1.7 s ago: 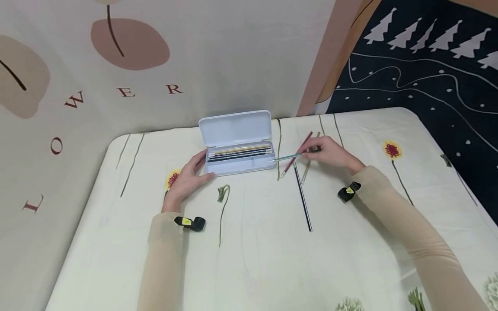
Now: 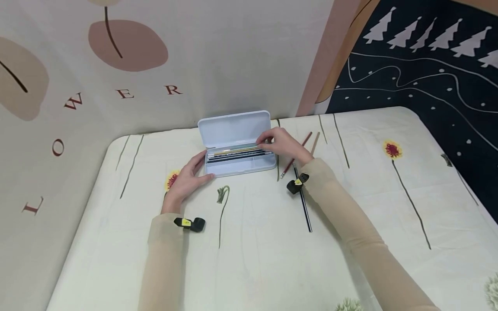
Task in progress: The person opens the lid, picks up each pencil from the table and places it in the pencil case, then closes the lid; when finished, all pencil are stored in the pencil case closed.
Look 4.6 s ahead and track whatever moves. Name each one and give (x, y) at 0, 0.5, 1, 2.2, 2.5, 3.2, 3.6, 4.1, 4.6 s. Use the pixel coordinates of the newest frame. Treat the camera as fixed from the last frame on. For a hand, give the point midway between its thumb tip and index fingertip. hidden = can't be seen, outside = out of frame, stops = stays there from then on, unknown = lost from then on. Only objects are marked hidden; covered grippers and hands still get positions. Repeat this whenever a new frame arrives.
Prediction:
teal pencil: (246, 147) (239, 148) (236, 150) (240, 155) stops
yellow pencil: (313, 150) (313, 150) (313, 150) (313, 150) (313, 150) (313, 150) (313, 150) (308, 160) (311, 162)
right hand: (252, 145) (239, 148) (235, 148) (255, 145) (263, 146) (285, 146) (296, 144) (304, 148) (309, 154)

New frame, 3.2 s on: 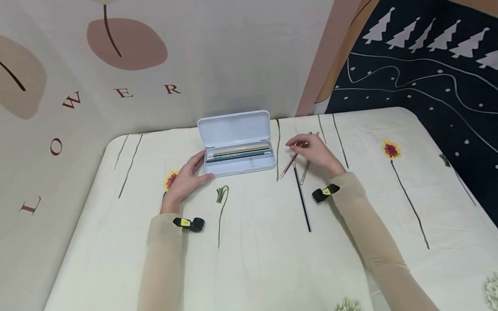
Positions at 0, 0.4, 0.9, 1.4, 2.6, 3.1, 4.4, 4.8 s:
yellow pencil: (308, 164) (308, 164) (309, 159) (311, 161) (308, 153) (305, 153) (285, 150) (276, 150)
right hand: (284, 146) (295, 144) (303, 148) (308, 153) (314, 152) (312, 152) (292, 151) (282, 151)

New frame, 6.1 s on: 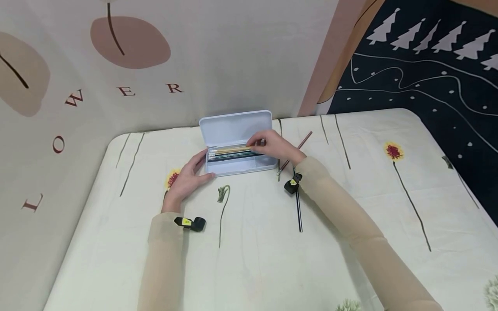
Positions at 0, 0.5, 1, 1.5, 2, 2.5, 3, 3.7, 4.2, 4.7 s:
red pencil: (296, 151) (296, 151) (296, 151) (296, 151) (296, 151) (296, 151) (299, 154) (308, 149) (305, 149) (304, 150)
right hand: (243, 148) (237, 148) (239, 148) (248, 147) (261, 146) (275, 146) (284, 149) (300, 148) stops

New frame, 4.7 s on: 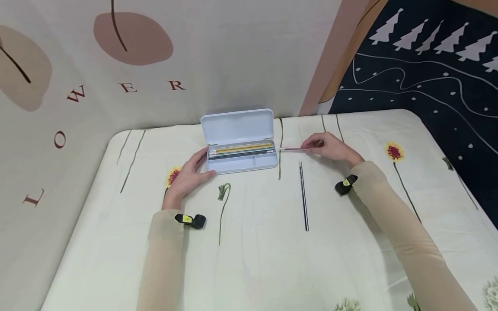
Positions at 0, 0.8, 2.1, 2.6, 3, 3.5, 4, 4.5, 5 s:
red pencil: (306, 149) (294, 151) (257, 145) (239, 148) (237, 147) (240, 147) stops
right hand: (300, 148) (290, 149) (253, 146) (233, 147) (230, 146) (241, 148) (256, 148) (272, 154) (282, 164)

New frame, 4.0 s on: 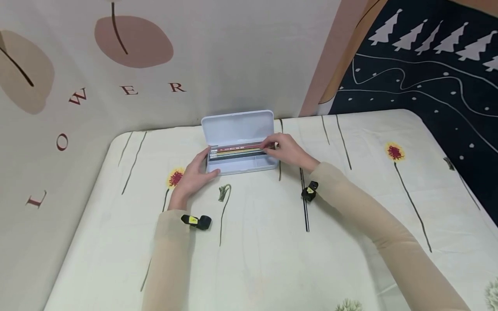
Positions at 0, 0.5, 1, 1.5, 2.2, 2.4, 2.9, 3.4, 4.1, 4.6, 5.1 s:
dark blue striped pencil: (304, 199) (304, 199) (304, 199) (304, 197) (304, 197) (302, 194) (292, 181) (287, 171) (275, 152) (261, 148) (248, 145)
right hand: (256, 149) (272, 154) (282, 164) (292, 171) (299, 184) (298, 182) (296, 176) (292, 167) (280, 151) (269, 146) (256, 145)

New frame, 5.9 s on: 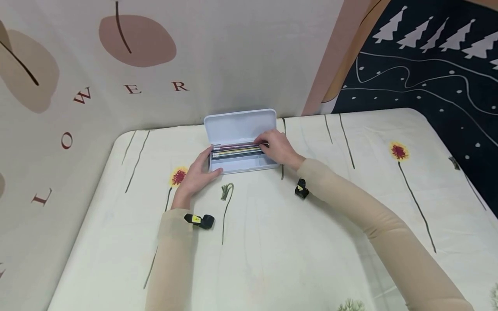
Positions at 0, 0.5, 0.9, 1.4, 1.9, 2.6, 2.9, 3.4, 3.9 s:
right hand: (251, 145) (263, 138) (271, 119) (261, 118) (264, 123) (267, 133) (270, 141) (266, 151) (257, 159)

